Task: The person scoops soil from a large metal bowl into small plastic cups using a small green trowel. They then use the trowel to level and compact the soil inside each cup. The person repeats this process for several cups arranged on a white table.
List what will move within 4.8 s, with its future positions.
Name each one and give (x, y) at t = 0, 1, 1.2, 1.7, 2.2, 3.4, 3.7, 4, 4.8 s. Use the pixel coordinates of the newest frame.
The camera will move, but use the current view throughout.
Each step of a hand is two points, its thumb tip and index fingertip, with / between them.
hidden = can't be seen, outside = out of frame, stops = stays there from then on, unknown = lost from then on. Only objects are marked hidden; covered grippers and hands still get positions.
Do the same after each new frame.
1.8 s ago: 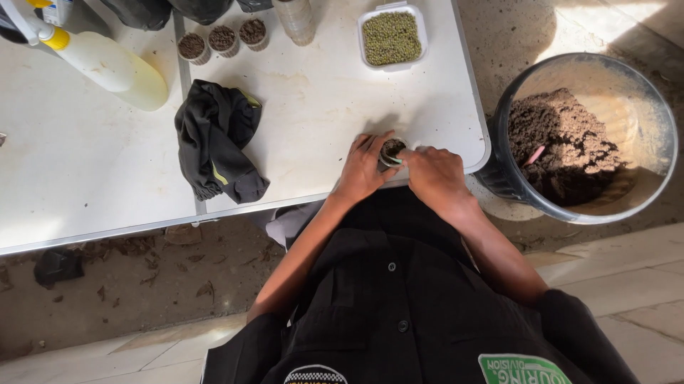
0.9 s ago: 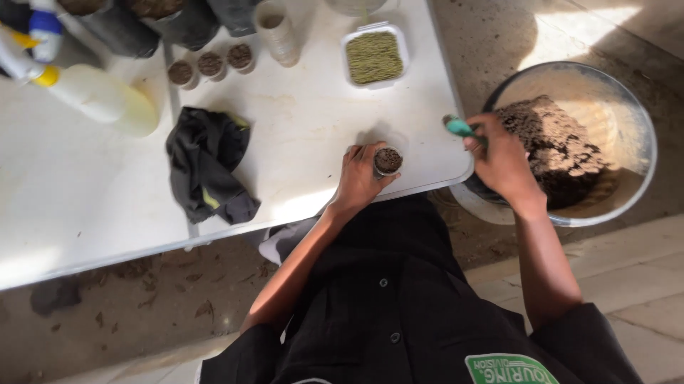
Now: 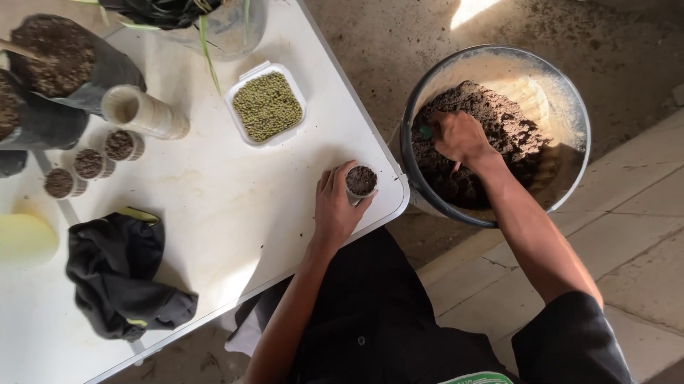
small green plastic scoop: (426, 131) (442, 117) (444, 123) (321, 201) (303, 210) (319, 195) (316, 201) (317, 197) (327, 199)
small clear plastic cup of soil: (360, 182) (345, 190) (325, 202) (308, 215) (304, 218) (296, 223) (306, 215) (305, 216) (301, 221)
left hand: (375, 190)/(355, 161) (358, 197)/(331, 168) (338, 208)/(303, 180) (327, 225)/(280, 196) (302, 221)/(283, 199) (295, 224)/(285, 209) (310, 223)/(311, 213) (310, 227)/(312, 218) (251, 320)/(219, 307)
right hand: (438, 138)/(434, 137) (451, 123)/(439, 120) (452, 131)/(441, 125) (332, 197)/(323, 195) (327, 205)/(305, 206) (330, 197)/(318, 184) (327, 203)/(314, 188) (330, 200)/(317, 186) (341, 203)/(329, 191)

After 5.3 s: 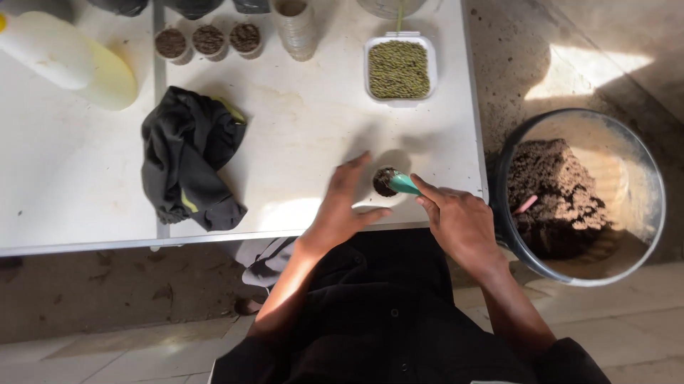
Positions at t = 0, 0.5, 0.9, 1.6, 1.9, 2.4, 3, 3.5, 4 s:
small green plastic scoop: (405, 185) (393, 186) (390, 179) (391, 187) (392, 178) (396, 177) (387, 177) stops
left hand: (389, 211)/(367, 154) (391, 200)/(381, 152) (391, 200)/(386, 156) (393, 196)/(386, 158) (395, 198)/(384, 161) (393, 200)/(382, 161) (395, 196)/(375, 153) (388, 198)/(372, 150) (388, 197)/(370, 149)
right hand: (420, 198)/(410, 181) (423, 201)/(401, 195) (410, 189)/(399, 187) (417, 205)/(400, 194) (414, 196)/(401, 187) (417, 190)/(403, 189) (397, 184)/(393, 187) (403, 185)/(388, 186) (399, 191)/(387, 189)

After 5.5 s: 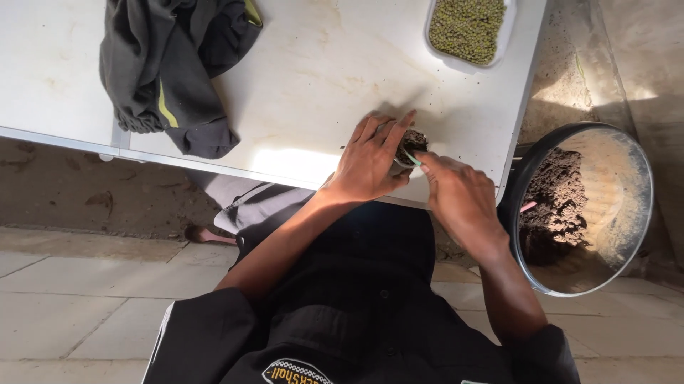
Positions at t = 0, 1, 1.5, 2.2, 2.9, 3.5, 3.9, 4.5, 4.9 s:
small green plastic scoop: (411, 157) (415, 144) (415, 147) (416, 137) (417, 138) (460, 139) (608, 154) (529, 160) (525, 166)
small clear plastic cup of soil: (410, 148) (409, 149) (407, 144) (407, 139) (407, 139) (412, 143) (481, 159) (504, 169) (503, 169)
left hand: (406, 174)/(411, 117) (408, 166)/(398, 126) (397, 168)/(402, 116) (385, 175)/(386, 160) (397, 176)/(390, 172) (415, 169)/(416, 117) (477, 177)/(504, 131) (493, 182)/(528, 147) (494, 180)/(528, 147)
right hand: (432, 165)/(413, 158) (423, 156)/(414, 156) (421, 160)/(414, 162) (420, 153)/(417, 160) (425, 151)/(419, 157) (459, 157)/(456, 140) (613, 168)/(611, 157) (539, 174)/(534, 174) (529, 174)/(522, 171)

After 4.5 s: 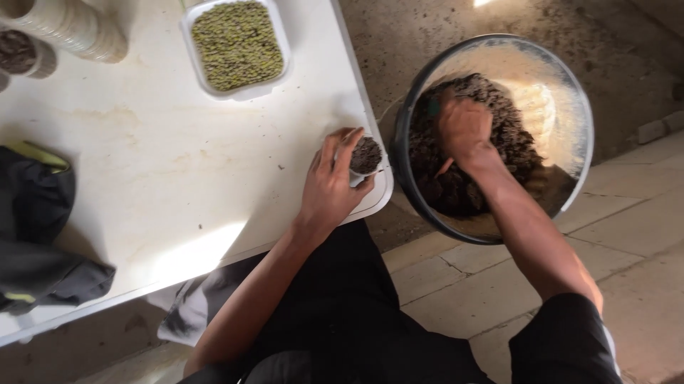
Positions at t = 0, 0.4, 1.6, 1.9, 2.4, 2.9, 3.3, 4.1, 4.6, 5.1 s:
small green plastic scoop: (435, 107) (428, 117) (442, 104) (457, 94) (310, 151) (294, 163) (305, 154) (310, 151) stops
small clear plastic cup of soil: (364, 157) (363, 157) (357, 162) (318, 177) (288, 175) (284, 180) (280, 181) (285, 173) (283, 179) (283, 179)
left hand: (369, 171)/(363, 129) (367, 170)/(361, 130) (362, 176)/(357, 134) (330, 187)/(302, 149) (303, 190)/(267, 155) (282, 186)/(272, 167) (278, 184)/(282, 175) (297, 180)/(268, 140) (292, 190)/(294, 176) (295, 187)/(296, 173)
right hand: (450, 116)/(449, 116) (435, 124)/(431, 123) (447, 113)/(441, 109) (470, 95)/(462, 89) (324, 150)/(313, 144) (318, 166)/(306, 160) (327, 155)/(314, 151) (329, 154)/(318, 142) stops

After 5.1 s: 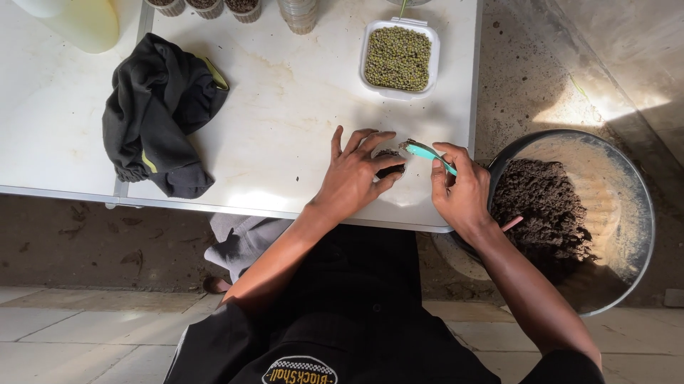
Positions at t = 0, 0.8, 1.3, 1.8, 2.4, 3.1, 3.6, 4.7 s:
left hand: (395, 176)/(401, 165) (396, 174)/(393, 169) (422, 170)/(418, 169) (382, 163)/(384, 158) (388, 174)/(390, 170) (414, 166)/(412, 161) (534, 182)/(542, 140) (392, 186)/(391, 151)

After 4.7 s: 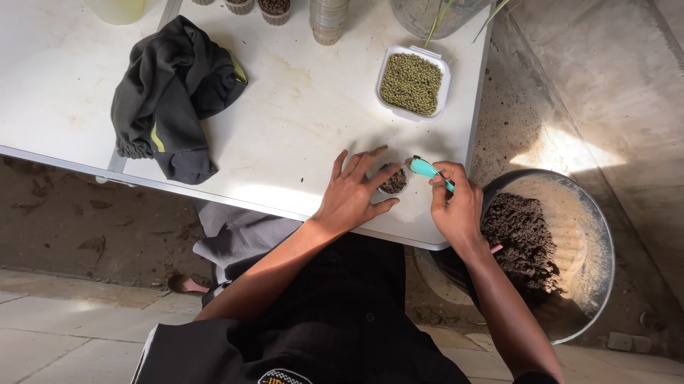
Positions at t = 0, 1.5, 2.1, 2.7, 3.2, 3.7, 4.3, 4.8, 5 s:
small green plastic scoop: (426, 170) (400, 171) (397, 171) (403, 173) (401, 180) (394, 185) (393, 184) (396, 180) (400, 175)
left hand: (394, 201)/(399, 168) (386, 170)/(391, 146) (384, 170)/(389, 147) (395, 197)/(386, 146) stops
right hand: (440, 177)/(435, 167) (407, 188)/(397, 185) (403, 184)/(399, 181) (405, 188)/(403, 183) (403, 191)/(400, 190) (398, 196)/(395, 194) (404, 186)/(393, 188) (399, 199)/(392, 189) (410, 185)/(397, 178)

